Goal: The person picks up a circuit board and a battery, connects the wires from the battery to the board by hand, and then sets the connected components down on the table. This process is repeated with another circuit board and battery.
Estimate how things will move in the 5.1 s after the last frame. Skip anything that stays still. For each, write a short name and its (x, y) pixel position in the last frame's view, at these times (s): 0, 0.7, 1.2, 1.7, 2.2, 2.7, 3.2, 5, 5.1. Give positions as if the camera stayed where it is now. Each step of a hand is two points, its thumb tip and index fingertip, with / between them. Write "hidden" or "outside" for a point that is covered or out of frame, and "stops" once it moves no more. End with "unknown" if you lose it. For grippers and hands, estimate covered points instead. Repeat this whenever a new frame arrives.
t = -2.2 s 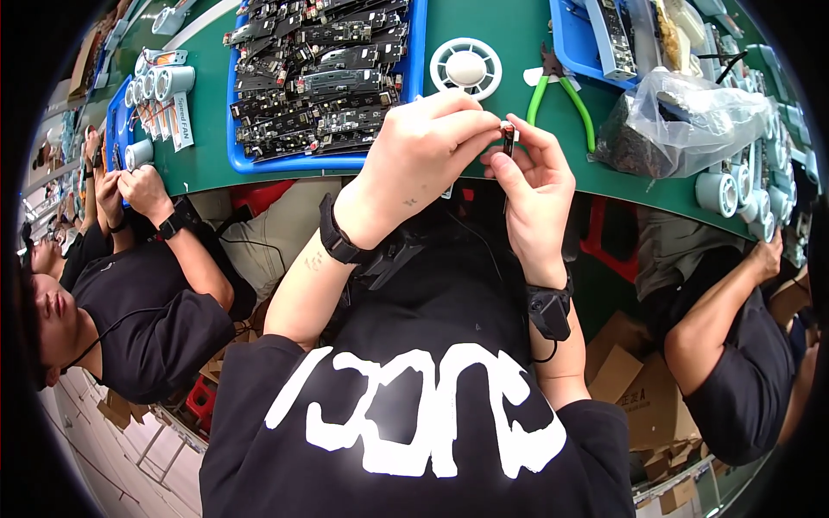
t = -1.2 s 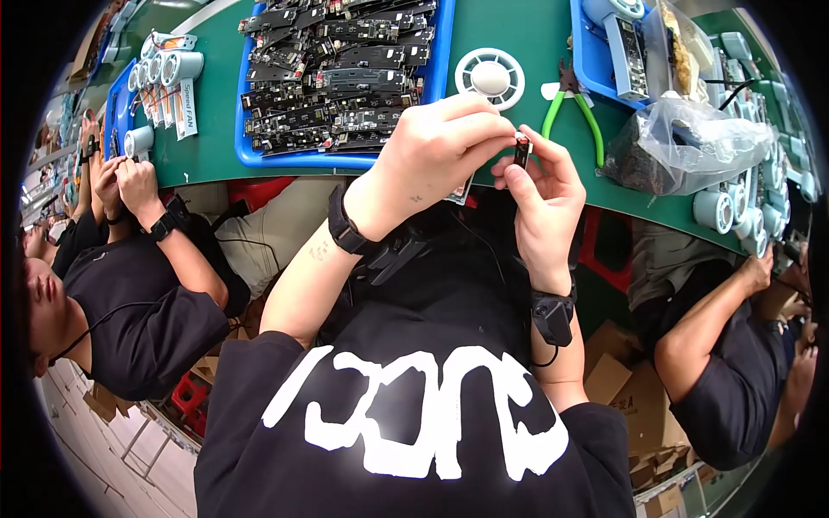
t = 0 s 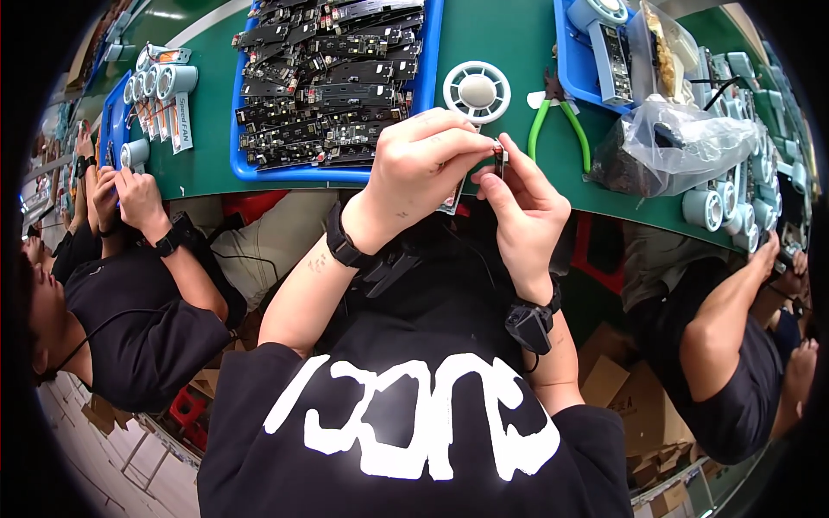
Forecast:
narrow black circuit board: (500, 164) (506, 167) (501, 164) (511, 166) (536, 169) (535, 175) (502, 159) stops
left hand: (483, 150)/(487, 140) (483, 154)/(488, 142) (480, 154)/(490, 138) (467, 160)/(471, 134) (475, 137)/(465, 124) (501, 148)/(493, 146) (478, 149)/(483, 140) (483, 156)/(487, 146) (482, 158)/(487, 146)
right hand: (486, 175)/(497, 133) (489, 174)/(501, 134) (487, 178)/(497, 137) (493, 178)/(499, 136) (532, 156)/(535, 125) (533, 153)/(541, 127) (500, 161)/(507, 130) (500, 177)/(510, 142) (500, 178)/(509, 143)

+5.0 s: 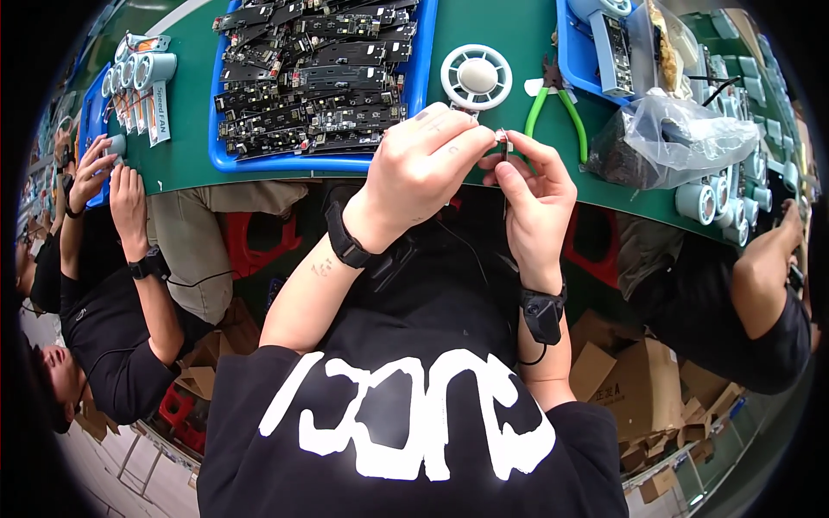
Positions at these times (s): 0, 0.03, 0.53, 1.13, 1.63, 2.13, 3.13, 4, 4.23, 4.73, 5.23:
light blue handheld fan with battery: (473, 91) (473, 91) (473, 91) (473, 91) (473, 91) (473, 91) (473, 106) (467, 106) (470, 109) (482, 102) (524, 25)
narrow black circuit board: (503, 153) (502, 154) (501, 150) (504, 160) (510, 166) (515, 173) (498, 143) (469, 150) (468, 148) (474, 144) hidden
left hand: (479, 144)/(485, 134) (478, 145)/(485, 134) (481, 145)/(485, 133) (484, 147)/(487, 133) (460, 139)/(443, 113) (483, 133)/(472, 130) (451, 143)/(461, 120) (448, 203)/(458, 164) (448, 207)/(460, 164) (378, 214)/(387, 210) (211, 126)/(213, 119)
right hand: (497, 166)/(507, 129) (496, 167)/(506, 130) (499, 161)/(505, 124) (502, 164)/(498, 131) (501, 136)/(491, 115) (529, 128)/(522, 109) (485, 146)/(490, 122) (476, 132)/(496, 108) (480, 132)/(499, 112) (481, 129)/(504, 107) (512, 66)/(553, 44)

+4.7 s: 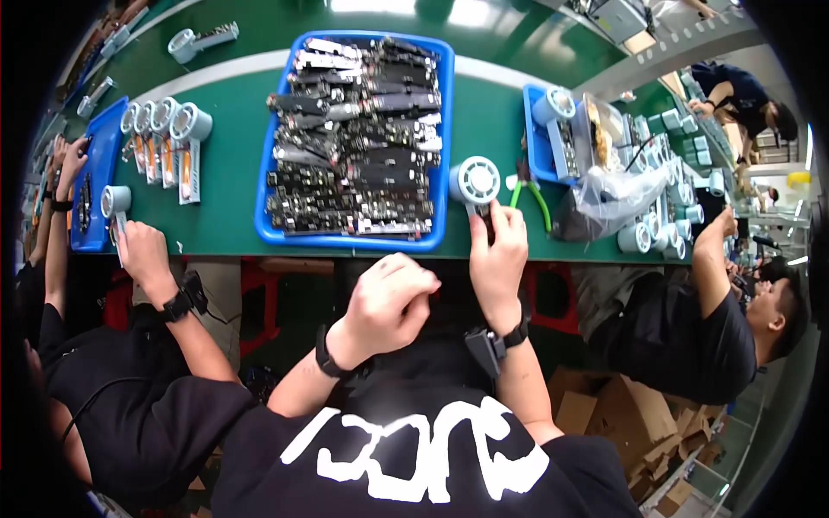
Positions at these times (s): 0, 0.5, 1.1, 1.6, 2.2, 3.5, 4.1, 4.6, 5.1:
light blue handheld fan with battery: (477, 197) (505, 137) (480, 4) (599, 62) stops
narrow black circuit board: (488, 227) hidden hidden hidden (595, 77) (595, 77) (595, 77) hidden hidden
light blue handheld fan with battery: (190, 144) (190, 144) (190, 144) (190, 144) (188, 155) (489, 182) (499, 184) (495, 179) (498, 172)
left hand: (417, 282)/(428, 278) (244, 200)/(247, 194) (245, 197)/(244, 193) (215, 187)/(205, 188) (204, 180)/(201, 189) (293, 219)/(291, 212) (433, 254)/(423, 241) (477, 206)/(464, 195) (473, 198)/(483, 190)
right hand: (475, 217)/(491, 199) (499, 169)/(525, 151) (473, 19)/(494, 9) (446, 28)/(460, 3) (442, 304)/(440, 279) (485, 209)/(497, 188) (453, 270)/(458, 250) (493, 192)/(494, 175) (516, 193)/(514, 180)

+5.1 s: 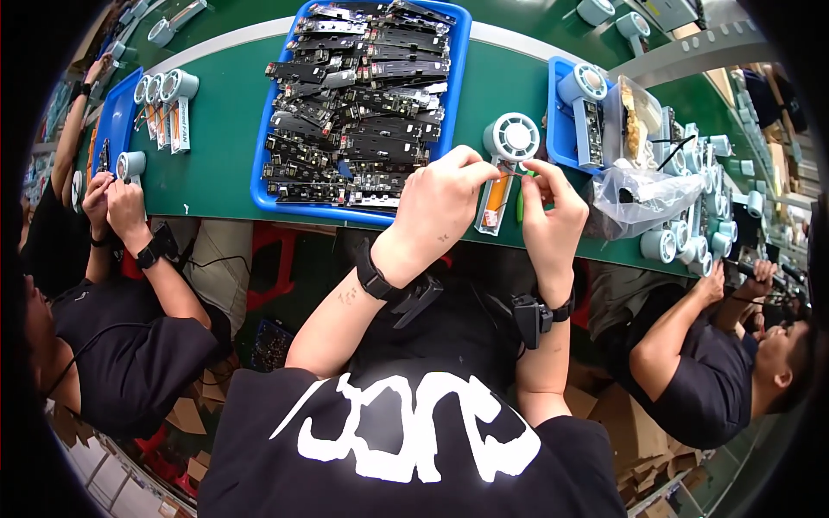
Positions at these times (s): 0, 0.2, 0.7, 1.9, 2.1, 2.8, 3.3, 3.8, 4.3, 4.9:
narrow black circuit board: hidden hidden hidden hidden (451, 210) (430, 192) hidden hidden hidden (456, 177)
left hand: (478, 179)/(490, 171) (470, 186)/(487, 179) (507, 192)/(507, 186) (507, 194)/(499, 180) (465, 218)/(459, 160) (465, 188)/(458, 164) (486, 183)/(482, 174) (492, 178)/(487, 162) (470, 171)/(469, 154) (457, 162)/(466, 147)
right hand: (528, 178)/(527, 163) (523, 170)/(519, 157) (533, 167)/(533, 152) (526, 180)/(528, 168) (500, 176)/(499, 167) (478, 174)/(486, 164) (499, 178)/(500, 172) (503, 173)/(504, 166) (511, 179)/(512, 173) (486, 176)/(490, 166)

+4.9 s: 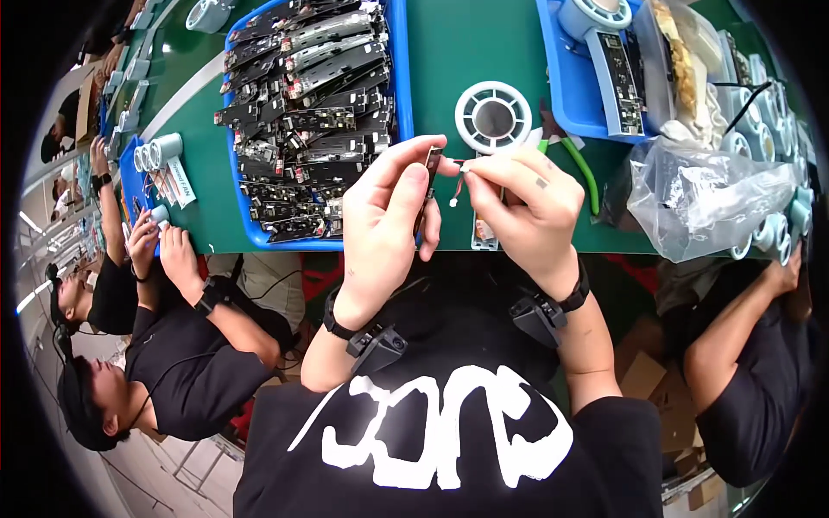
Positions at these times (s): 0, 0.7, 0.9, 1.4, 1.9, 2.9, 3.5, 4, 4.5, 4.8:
narrow black circuit board: (427, 184) (384, 166) (394, 182) (408, 179) (428, 187) (434, 186) (429, 183) stops
left hand: (421, 167)/(437, 138) (404, 176)/(378, 144) (377, 161)/(350, 145) (388, 176)/(366, 174) (445, 192)/(446, 138) (451, 202)/(452, 146) (442, 198)/(446, 144) stops

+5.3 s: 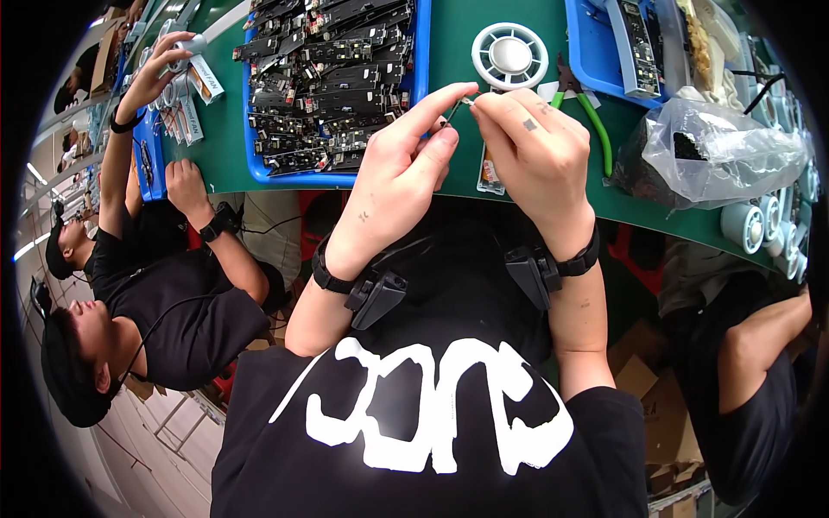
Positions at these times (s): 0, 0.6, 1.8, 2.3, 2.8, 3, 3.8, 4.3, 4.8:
narrow black circuit board: (446, 119) (449, 117) hidden (473, 139) (506, 142) (538, 189) (567, 173) (605, 188) (590, 177)
left hand: (452, 136)/(471, 92) (451, 132)/(470, 90) (459, 140)/(491, 95) (478, 144)/(492, 89) (492, 161)/(506, 104) (489, 175)/(513, 134) (493, 150)/(515, 133) (528, 166)/(525, 157) (473, 152)/(457, 144)
right hand: (477, 112)/(481, 103) (477, 111)/(480, 103) (496, 117)/(498, 106) (511, 113)/(512, 96) (519, 148)/(533, 110) (527, 144)/(542, 109) (574, 127)/(557, 105) (616, 151)/(601, 119) (604, 141)/(584, 110)

